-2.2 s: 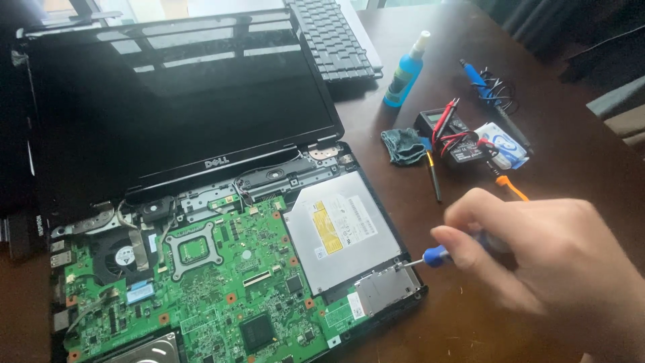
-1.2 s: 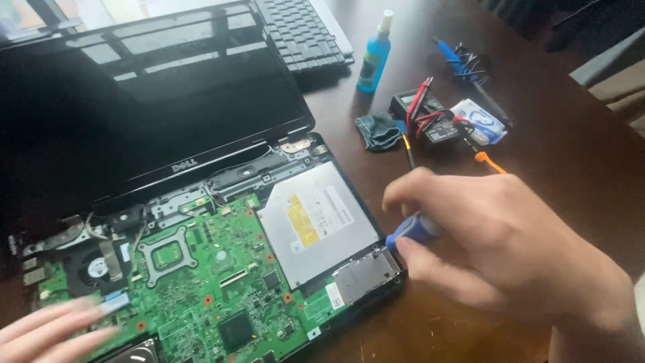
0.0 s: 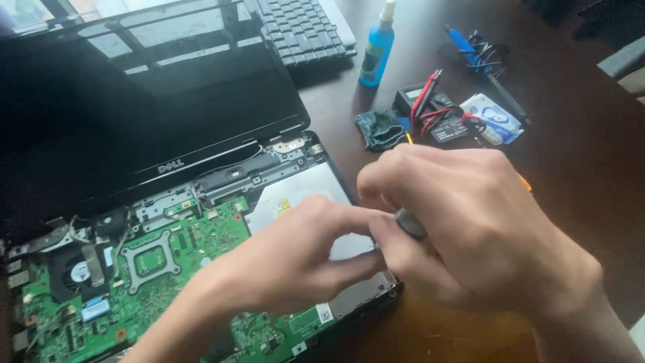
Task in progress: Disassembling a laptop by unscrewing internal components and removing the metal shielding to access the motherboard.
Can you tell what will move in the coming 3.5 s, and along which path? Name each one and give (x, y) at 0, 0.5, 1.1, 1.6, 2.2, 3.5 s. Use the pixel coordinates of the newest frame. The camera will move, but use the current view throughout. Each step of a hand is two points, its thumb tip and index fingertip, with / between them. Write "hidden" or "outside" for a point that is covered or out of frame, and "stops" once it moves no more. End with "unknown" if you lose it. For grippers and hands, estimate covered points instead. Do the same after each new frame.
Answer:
blue-handled screwdriver: (408, 224) (418, 216) (415, 220) (408, 204) (419, 220) (393, 230)
left hand: (388, 259)/(399, 260) (402, 251)/(405, 245) (397, 245)/(399, 226) (393, 244)/(391, 211) (401, 259)/(409, 235) (389, 259)/(407, 248)
right hand: (377, 210)/(383, 206) (385, 213)/(392, 189) (363, 232)/(401, 195) (380, 204)/(383, 179) (399, 221)/(388, 175) (359, 238)/(376, 174)

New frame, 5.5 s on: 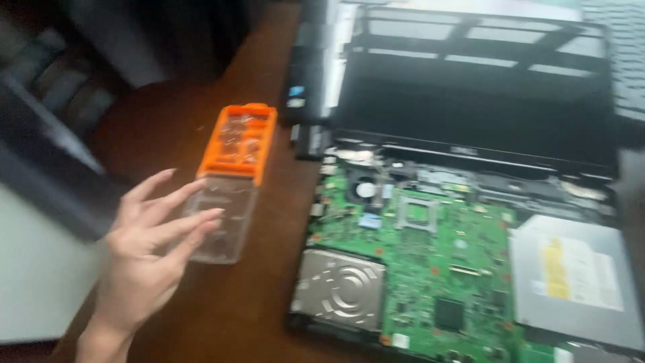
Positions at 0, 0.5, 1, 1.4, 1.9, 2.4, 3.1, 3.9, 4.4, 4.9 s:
blue-handled screwdriver: hidden hidden outside outside outside outside (567, 361) hidden hidden outside
small green board with metal card cage: (549, 348) (549, 348) (549, 348) (549, 348) outside outside outside (513, 340) (490, 316) (299, 62)
left hand: (213, 226)/(219, 209) (217, 241)/(228, 222) unknown

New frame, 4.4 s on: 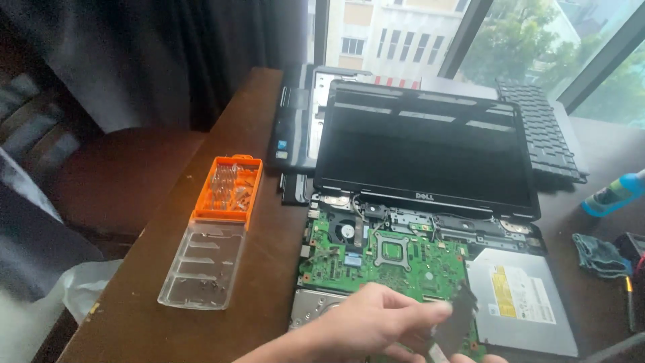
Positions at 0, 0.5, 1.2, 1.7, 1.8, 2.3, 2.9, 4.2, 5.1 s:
blue-handled screwdriver: hidden outside outside outside outside (644, 179) (516, 179) (506, 183) (473, 176)
small green board with metal card cage: (453, 328) (293, 134) (300, 136) stops
left hand: (447, 306)/(449, 335) (292, 133)/(282, 131) (299, 130)/(284, 131) (297, 130)/(278, 127) (300, 117)/(276, 128) (463, 331)/(452, 250) (458, 336)/(451, 261) (456, 334)/(447, 261) (452, 329)/(442, 260)

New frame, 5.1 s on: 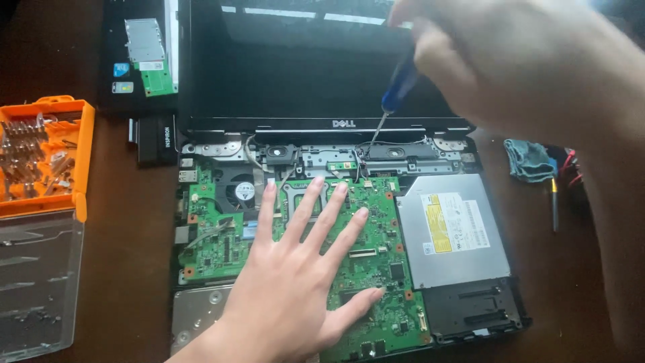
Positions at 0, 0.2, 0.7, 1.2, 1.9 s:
blue-handled screwdriver: (399, 86) (400, 92) (421, 94) (408, 100) (420, 96)
right hand: (433, 30)/(404, 33) (401, 23)/(419, 50) (416, 30)/(443, 51) (407, 34)/(426, 48) (456, 47)/(441, 62)

